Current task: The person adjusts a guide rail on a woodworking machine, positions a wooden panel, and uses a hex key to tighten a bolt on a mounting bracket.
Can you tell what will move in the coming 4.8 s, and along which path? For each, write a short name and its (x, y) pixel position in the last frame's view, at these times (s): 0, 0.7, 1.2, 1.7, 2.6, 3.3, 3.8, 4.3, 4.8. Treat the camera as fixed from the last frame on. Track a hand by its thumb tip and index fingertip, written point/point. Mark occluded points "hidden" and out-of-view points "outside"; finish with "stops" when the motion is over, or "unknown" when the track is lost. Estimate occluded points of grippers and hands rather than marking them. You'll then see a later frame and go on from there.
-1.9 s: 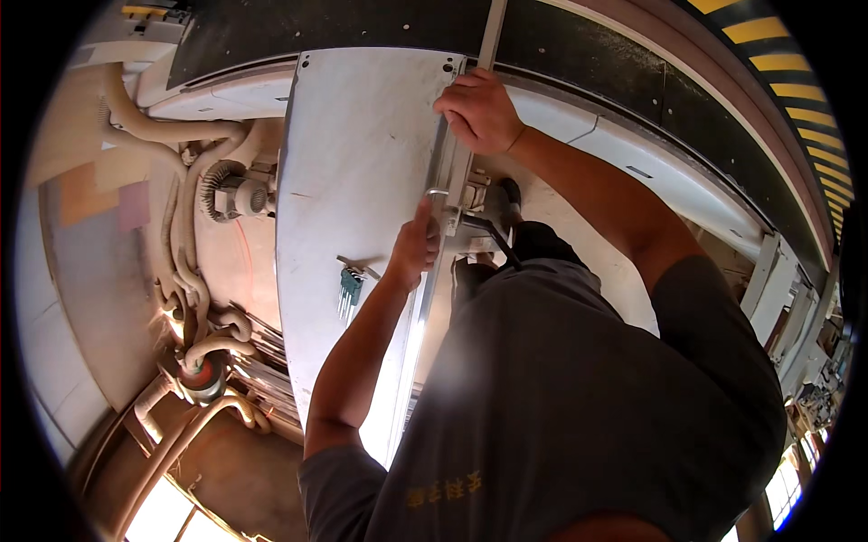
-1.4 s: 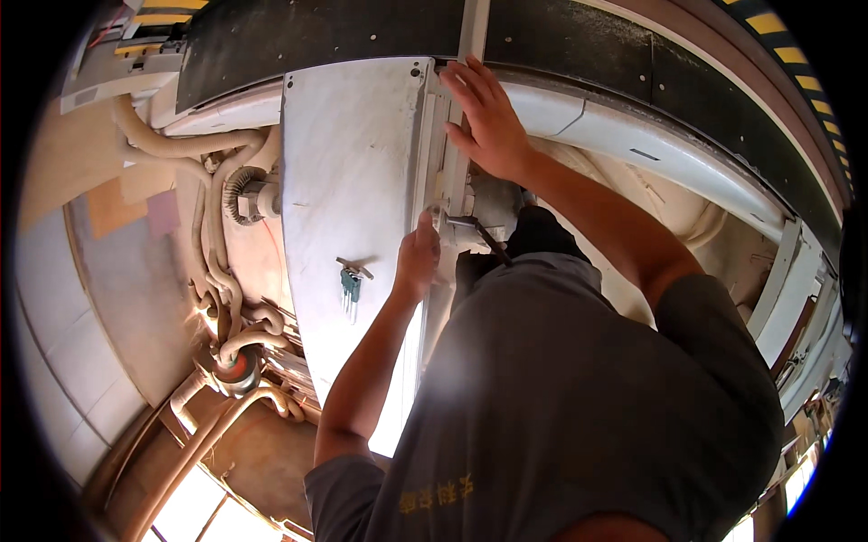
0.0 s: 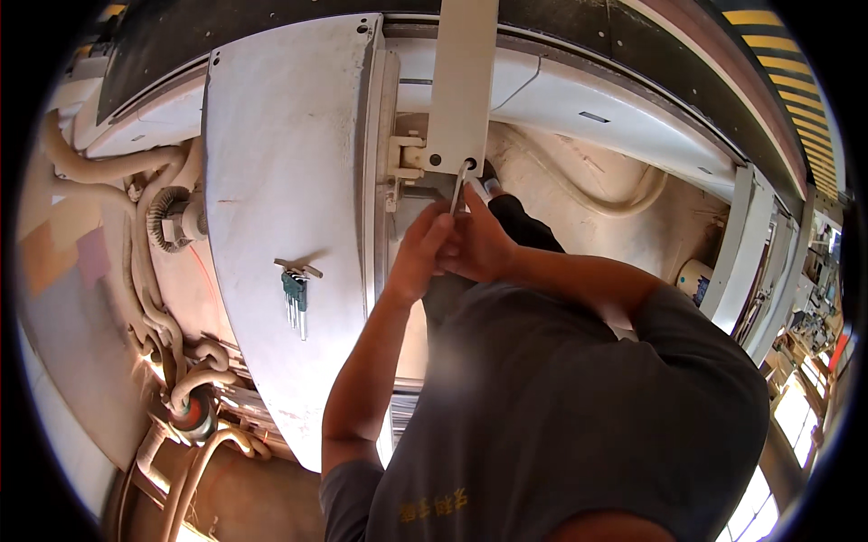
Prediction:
large silver L-shaped hex key: (458, 188) (497, 153) (477, 187) (457, 219) (500, 152) (486, 174) (478, 192) (470, 205) (404, 175)
left hand: (443, 215)/(450, 206) (502, 198)/(515, 209) (375, 270)/(370, 257) (397, 231)/(399, 216) (399, 175)/(398, 193) (406, 178)/(404, 189) (404, 173)/(406, 191) (406, 170)/(407, 187) (380, 192)/(375, 177)
right hand: (466, 184)/(442, 221) (513, 152)/(521, 156) (355, 149)/(328, 127) (457, 214)/(451, 188) (507, 153)/(502, 149) (497, 178)/(493, 175) (486, 198)/(485, 195) (466, 211)/(466, 214) (382, 182)/(371, 203)

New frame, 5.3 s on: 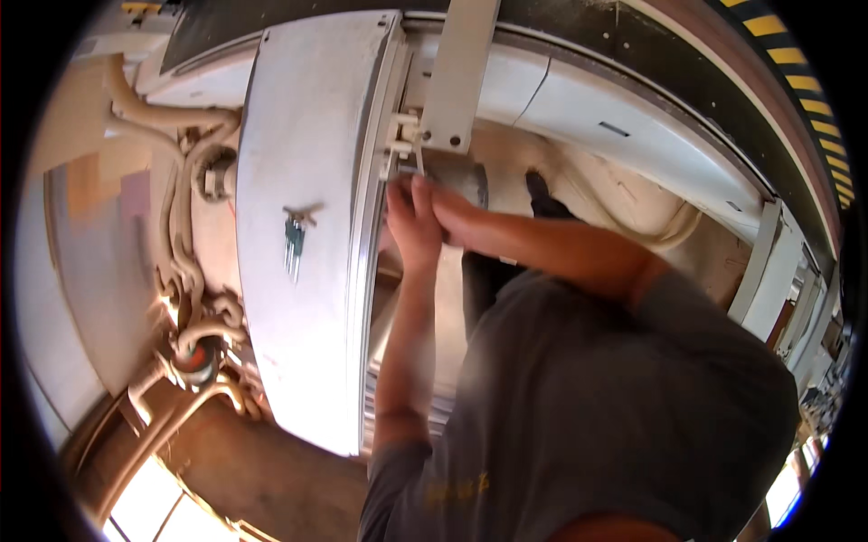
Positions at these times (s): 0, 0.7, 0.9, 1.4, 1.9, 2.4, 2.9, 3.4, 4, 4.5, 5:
large silver L-shaped hex key: (419, 163) (463, 134) (461, 91) (443, 148) (461, 120) (440, 175) (400, 101) (394, 103) (402, 112) (411, 113) (399, 114)
left hand: (420, 183)/(412, 179) (401, 206)/(404, 199) (333, 243)/(340, 235) (326, 246)/(330, 238) (337, 233)/(342, 226) (356, 228)/(359, 220) (385, 187)/(386, 177) (417, 130)/(416, 115) (427, 129)/(420, 124) stops
right hand: (405, 185)/(394, 197) (495, 141)/(515, 143) (503, 35)/(522, 39) (452, 165)/(455, 161) (475, 128)/(481, 122) (428, 127)/(460, 110) (431, 108)/(432, 102) (403, 114)/(416, 112) (405, 128)/(440, 110) (399, 137)/(408, 117) (403, 131)/(400, 116)

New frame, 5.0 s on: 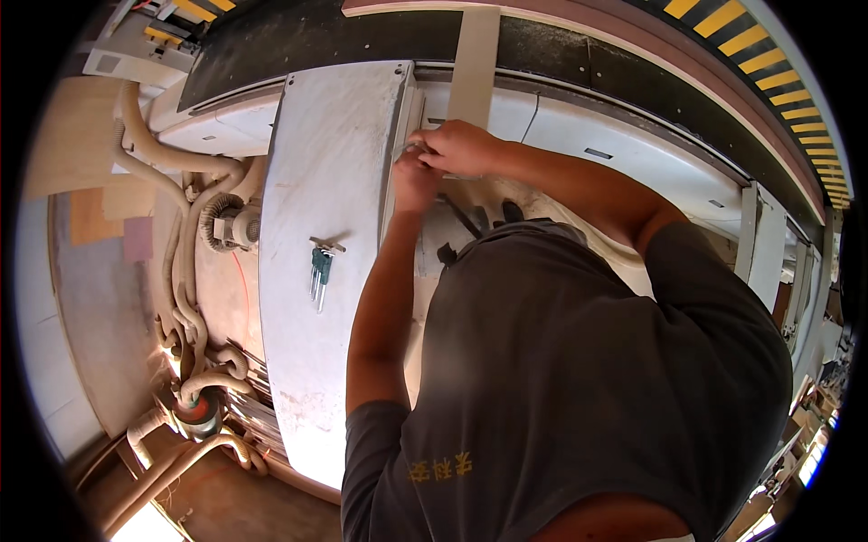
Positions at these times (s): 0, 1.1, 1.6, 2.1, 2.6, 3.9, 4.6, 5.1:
large silver L-shaped hex key: (420, 146) (421, 162) (459, 120) (473, 130) (466, 156) (454, 154) (448, 172) (466, 161)
left hand: (443, 158)/(437, 152) (438, 162)/(436, 157) (446, 165)/(446, 153) (442, 164)/(440, 159) (447, 166)/(444, 161) (463, 167)/(460, 161) (465, 167)/(462, 158) (470, 170)/(466, 157)
right hand: (425, 160)/(421, 148) (429, 162)/(425, 153) (454, 141)/(449, 130) (465, 143)/(462, 131) (456, 166)/(472, 156) (453, 163)/(450, 150) (455, 164)/(454, 158) (466, 160)/(467, 151)

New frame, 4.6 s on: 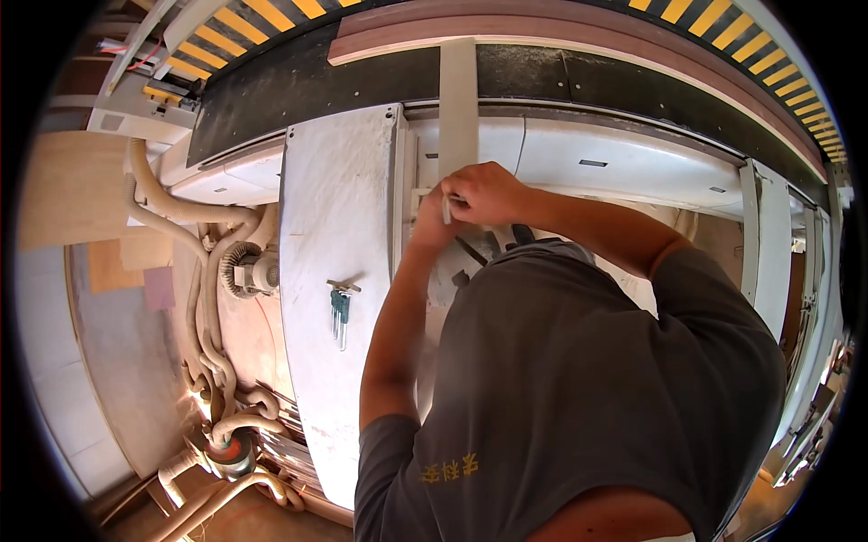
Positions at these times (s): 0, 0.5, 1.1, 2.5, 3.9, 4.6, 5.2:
large silver L-shaped hex key: (446, 207) (461, 196) (462, 150) (428, 183) (415, 193) (491, 130) (417, 166)
left hand: (463, 199)/(459, 191) (468, 201)/(463, 190) (421, 193)/(423, 186) (441, 206)/(437, 196) (439, 208)/(435, 197) (440, 202)/(440, 196) (431, 202)/(429, 194)
right hand: (452, 200)/(450, 194) (461, 194)/(461, 185) (463, 151)/(465, 144) (419, 201)/(429, 193) (428, 201)/(428, 193) (475, 146)/(485, 144) (427, 188)/(437, 179)

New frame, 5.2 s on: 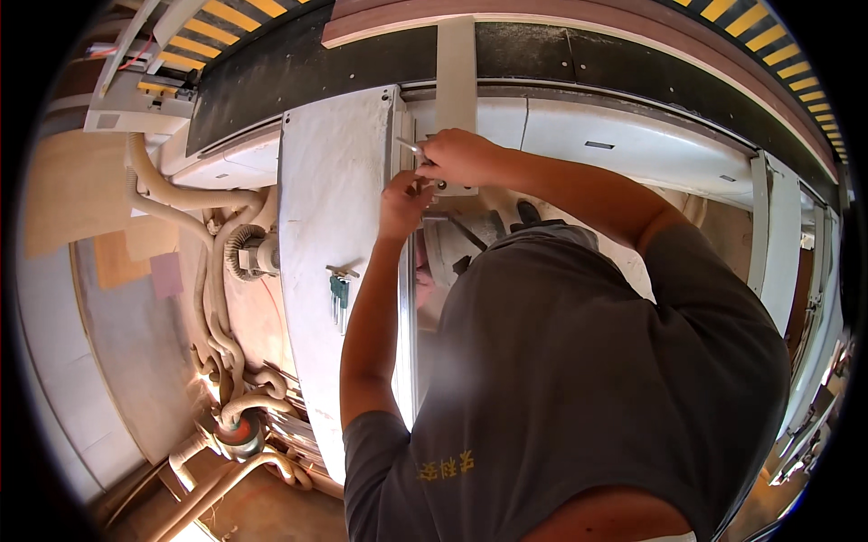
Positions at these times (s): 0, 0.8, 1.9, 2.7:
large silver L-shaped hex key: (414, 150) (419, 173) (422, 173) (486, 139)
left hand: (430, 186)/(427, 178) (438, 189)/(434, 181) (439, 187)/(430, 178) (321, 269)/(314, 269)
right hand: (424, 173)/(435, 163) (416, 190)/(422, 176) (422, 182)/(416, 171) (474, 124)/(479, 136)

